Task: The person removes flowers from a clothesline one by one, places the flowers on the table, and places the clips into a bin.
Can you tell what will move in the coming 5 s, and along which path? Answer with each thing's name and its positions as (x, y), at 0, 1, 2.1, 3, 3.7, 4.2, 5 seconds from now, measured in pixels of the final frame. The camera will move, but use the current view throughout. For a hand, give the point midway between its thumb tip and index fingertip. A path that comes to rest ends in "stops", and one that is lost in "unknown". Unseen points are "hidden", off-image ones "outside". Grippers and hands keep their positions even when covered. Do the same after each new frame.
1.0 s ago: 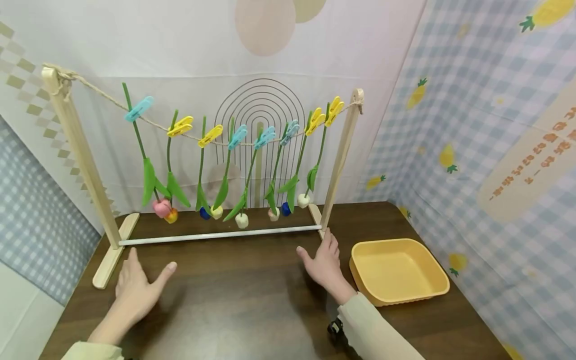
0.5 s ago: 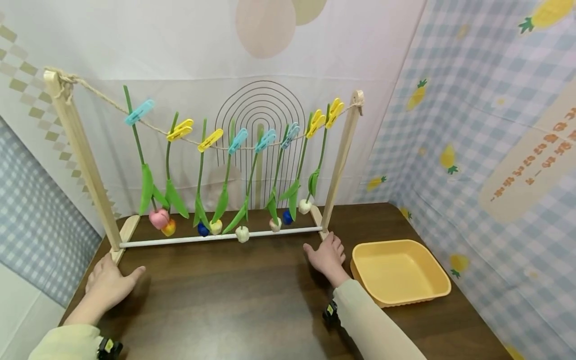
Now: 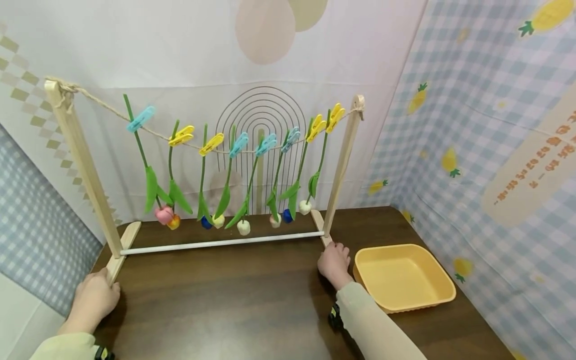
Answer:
wooden clothesline rack: (228, 242) (227, 242) (225, 252) (225, 260) (225, 261) stops
left hand: (114, 276) (116, 228) (106, 230) (98, 244) (97, 245) (91, 247) (87, 256)
right hand: (327, 251) (331, 213) (335, 218) (338, 227) (339, 232) stops

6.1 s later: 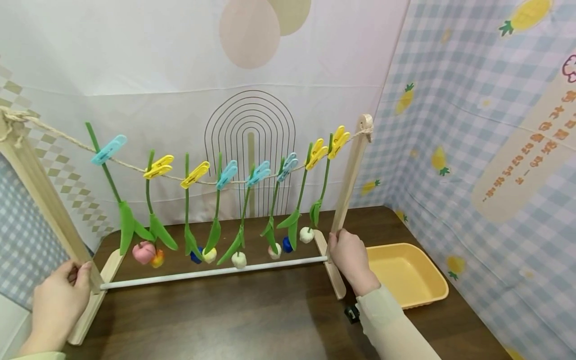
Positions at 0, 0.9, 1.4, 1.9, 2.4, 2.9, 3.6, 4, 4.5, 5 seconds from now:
white tulip: (317, 207) (317, 207) (317, 207) (317, 207) (317, 207) (317, 207) (317, 207) (317, 207) (346, 219) (344, 227)
yellow clothespin: (338, 142) (338, 142) (338, 142) (338, 142) (338, 142) (338, 142) (338, 142) (355, 154) (359, 157) (360, 164)
right hand: (335, 238) (340, 242) (340, 242) (344, 249) (343, 236) (367, 181) (353, 141) (353, 138) (353, 140) (355, 149)

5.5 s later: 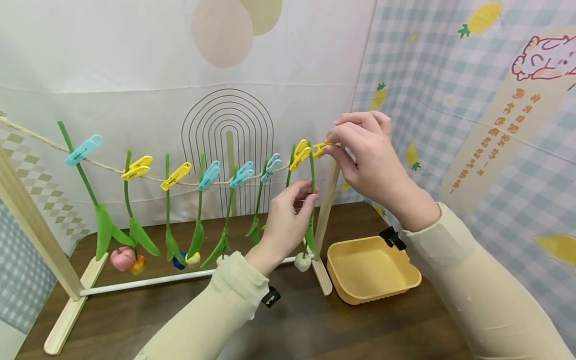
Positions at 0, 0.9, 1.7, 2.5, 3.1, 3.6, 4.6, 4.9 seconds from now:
white tulip: (311, 220) (278, 245) (209, 280) (179, 314) (163, 327) (157, 333) (151, 333) (149, 331)
yellow clothespin: (321, 150) (327, 159) (311, 211) (324, 243) (340, 252) (341, 261) (343, 270) (342, 270)
left hand: (319, 189) (297, 220) (241, 271) (230, 300) (214, 314) (208, 322) (205, 329) (203, 329)
right hand: (328, 146) (332, 156) (320, 213) (330, 245) (342, 253) (342, 262) (350, 271) (351, 272)

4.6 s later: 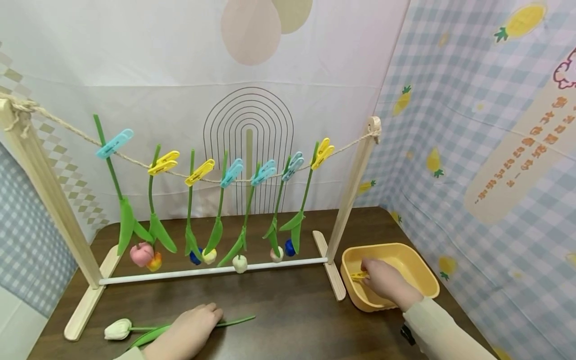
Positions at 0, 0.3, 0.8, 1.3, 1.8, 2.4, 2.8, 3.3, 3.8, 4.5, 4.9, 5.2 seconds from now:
white tulip: (176, 327) (174, 323) (177, 327) (172, 346) stops
blue tulip: (298, 217) (298, 217) (298, 217) (298, 217) (298, 217) (298, 217) (298, 217) (298, 217) (298, 217) (312, 226) stops
left hand: (218, 324) (216, 323) (218, 323) (237, 321) (258, 305) (292, 269) (308, 247) (317, 222) (318, 204) stops
right hand: (364, 276) (365, 277) (366, 279) (364, 269) (353, 252) (346, 220) (347, 188) (332, 161) (326, 147) (331, 148) (331, 150) (330, 155)

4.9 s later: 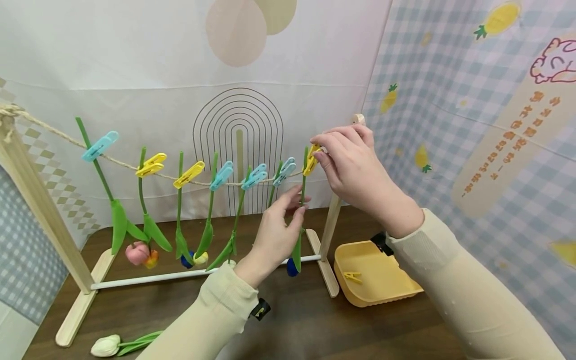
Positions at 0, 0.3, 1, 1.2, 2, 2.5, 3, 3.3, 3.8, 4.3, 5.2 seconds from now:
blue tulip: (300, 225) (298, 225) (296, 231) (292, 236) (241, 260) (213, 290) (183, 313) (172, 327) (162, 341) (159, 345) (159, 347)
yellow clothespin: (312, 160) (312, 162) (310, 163) (310, 161) (313, 195) (318, 223) (333, 240) (340, 240) (355, 254) (361, 263) (364, 270)
left hand: (306, 196) (306, 199) (303, 206) (300, 211) (275, 246) (253, 279) (231, 304) (219, 319) (208, 335) stops
right hand: (317, 148) (316, 153) (318, 158) (320, 157) (314, 197) (318, 224) (333, 241) (341, 243) (352, 253) (361, 265) (370, 271)

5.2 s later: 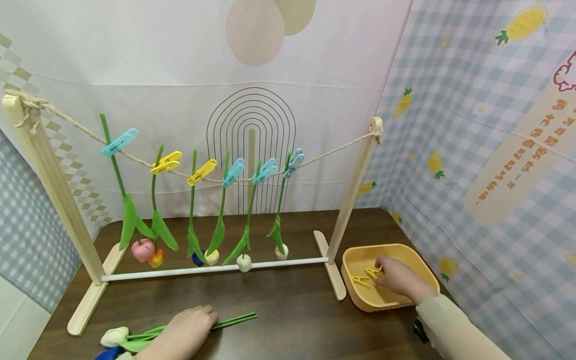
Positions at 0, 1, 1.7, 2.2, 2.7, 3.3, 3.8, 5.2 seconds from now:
blue tulip: (171, 338) (125, 352) stops
pale pink tulip: (277, 220) (277, 220) (277, 220) (277, 220) (277, 220) (277, 220) (285, 230) (284, 246)
left hand: (213, 327) (231, 323) (257, 291) (274, 259) (288, 231) (290, 202) (289, 201) (288, 212)
right hand: (378, 275) (363, 255) (335, 234) (320, 199) (301, 163) (294, 159) (297, 162) (309, 167)

